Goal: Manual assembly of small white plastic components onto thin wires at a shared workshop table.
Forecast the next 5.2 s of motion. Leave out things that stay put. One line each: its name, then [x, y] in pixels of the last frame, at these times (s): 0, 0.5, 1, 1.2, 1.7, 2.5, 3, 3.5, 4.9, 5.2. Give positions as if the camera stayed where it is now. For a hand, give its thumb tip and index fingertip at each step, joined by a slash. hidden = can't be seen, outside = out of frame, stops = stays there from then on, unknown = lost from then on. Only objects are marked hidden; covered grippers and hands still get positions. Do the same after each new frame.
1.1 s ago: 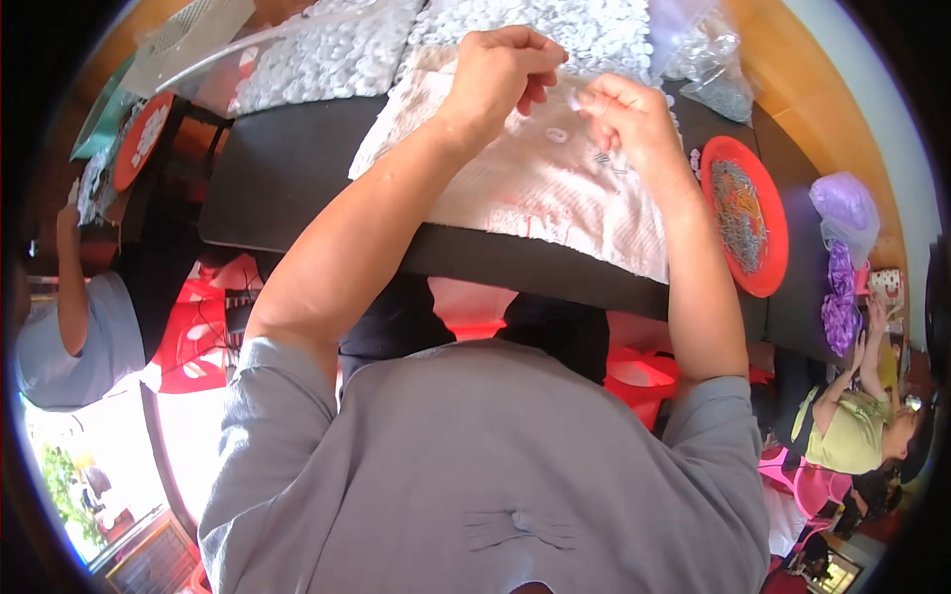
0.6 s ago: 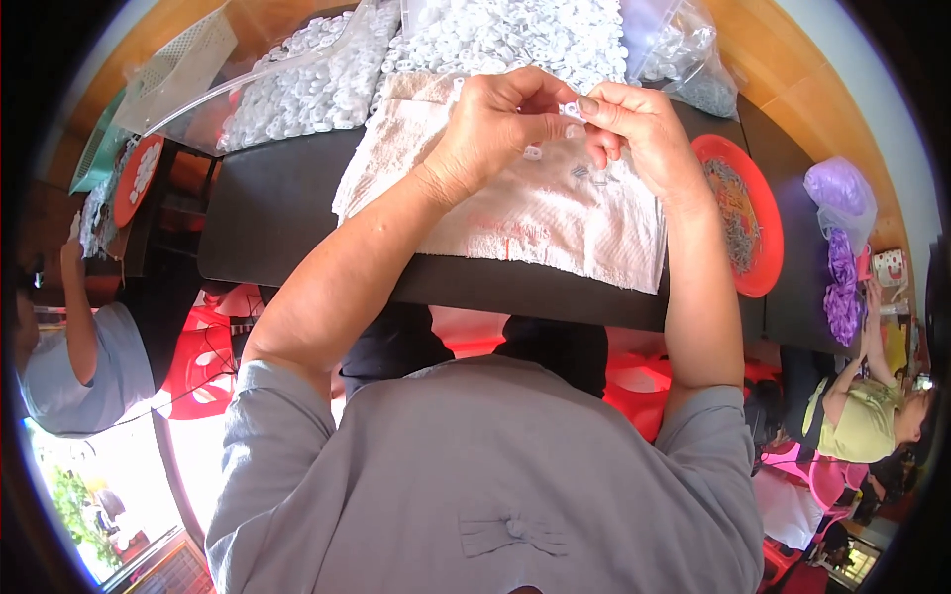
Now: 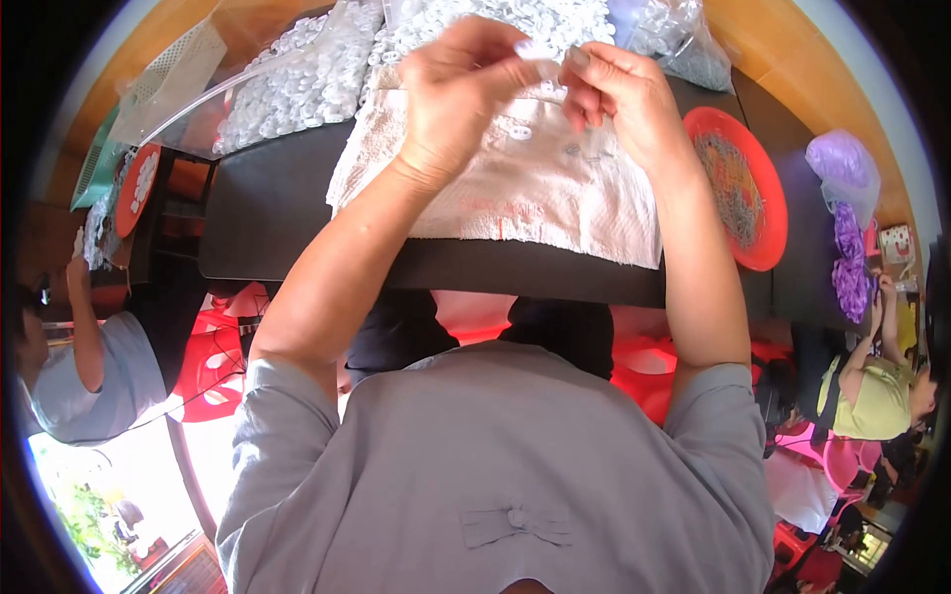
thin metal wire pin: hidden [584, 153] [594, 154] [587, 90] [564, 74] [602, 60] [604, 61] [572, 69] [561, 70] [559, 71]
left hand: [538, 64]/[530, 47] outside [583, 151]/[582, 149] [576, 86]/[566, 95] [552, 70]/[564, 82] [534, 74]/[527, 65] [544, 73]/[543, 73] [559, 69]/[559, 77] [548, 68]/[544, 79] [552, 73]/[548, 79]
right hand: [575, 57]/[566, 85] [617, 29]/[614, 55] [616, 34]/[613, 51] [606, 44]/[603, 54] [574, 77]/[565, 68] [603, 61]/[596, 63] [603, 60]/[597, 61] [573, 67]/[566, 69] stops

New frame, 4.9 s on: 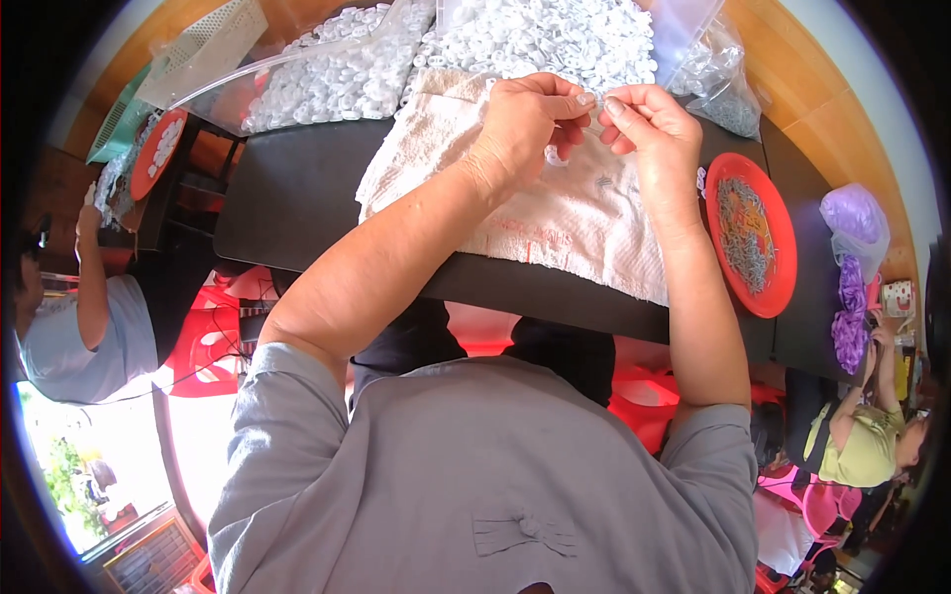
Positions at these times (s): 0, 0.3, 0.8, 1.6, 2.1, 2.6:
small white plastic component: [588, 99] [592, 103] [593, 106] [588, 105] [598, 109] [549, 64]
left hand: [588, 96]/[582, 106] [591, 101]/[585, 106] [592, 105]/[586, 110] [587, 104]/[583, 110] [590, 110]/[586, 116] [559, 67]/[554, 74]

